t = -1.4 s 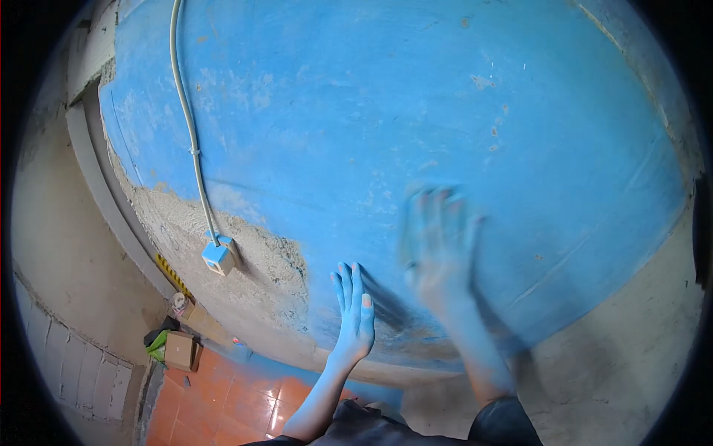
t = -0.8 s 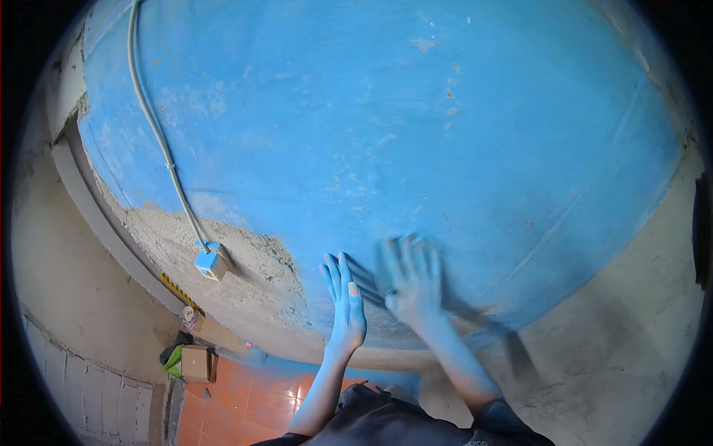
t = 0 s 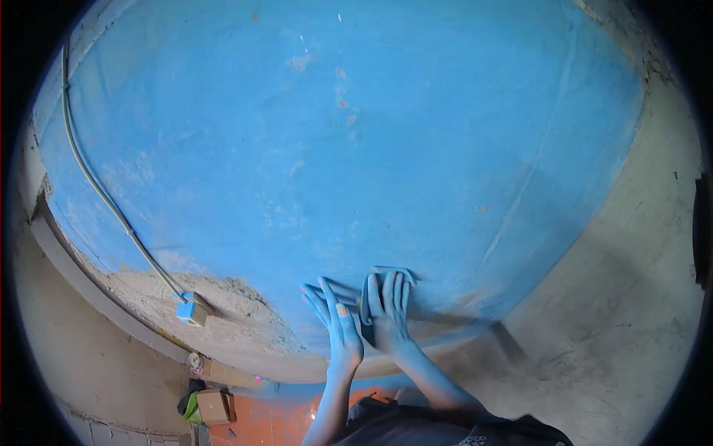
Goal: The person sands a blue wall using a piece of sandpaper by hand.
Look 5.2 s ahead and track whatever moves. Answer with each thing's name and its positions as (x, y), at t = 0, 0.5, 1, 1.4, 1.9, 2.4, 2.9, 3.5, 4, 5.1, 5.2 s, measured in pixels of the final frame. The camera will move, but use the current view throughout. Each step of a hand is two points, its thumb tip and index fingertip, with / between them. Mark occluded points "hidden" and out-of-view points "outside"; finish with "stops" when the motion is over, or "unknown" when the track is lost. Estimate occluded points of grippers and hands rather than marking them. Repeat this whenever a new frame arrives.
blue-dusted sandpaper sheet: (387, 292) (406, 279) (459, 238) (461, 258) (526, 227) (566, 208) (597, 186) (585, 209) (554, 256) (530, 178) (550, 136)
left hand: (340, 305)/(318, 280) (343, 302)/(318, 278) (364, 309)/(346, 279) (392, 308)/(377, 278) (446, 289)/(423, 258) (500, 271)/(481, 241) (515, 280)/(501, 254) (526, 279)/(510, 253) unknown
right hand: (364, 301)/(379, 270) (377, 284)/(393, 255) (421, 242)/(452, 212) (426, 259)/(459, 235) (504, 231)/(523, 205) (540, 221)/(553, 194) (577, 195)/(591, 175) (569, 209)/(581, 189) (538, 257)/(552, 239) (511, 208)/(508, 168) (510, 180)/(515, 134)

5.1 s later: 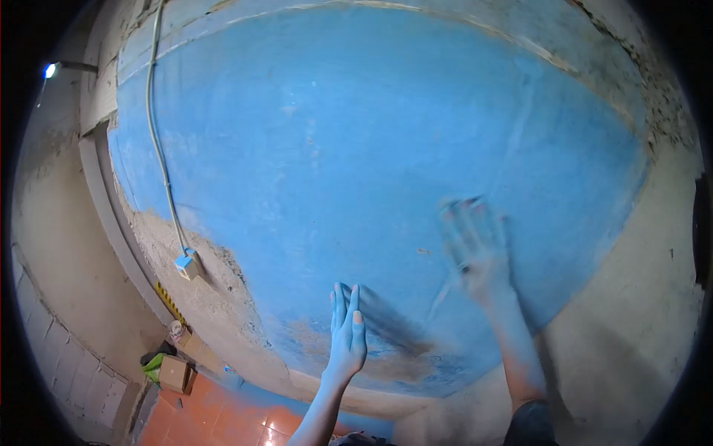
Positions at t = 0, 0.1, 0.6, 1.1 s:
blue-dusted sandpaper sheet: (471, 231) (495, 193) (343, 197) (325, 115)
right hand: (450, 256)/(446, 217) (450, 229)/(454, 186) (345, 224)/(328, 188) (304, 169)/(300, 129)

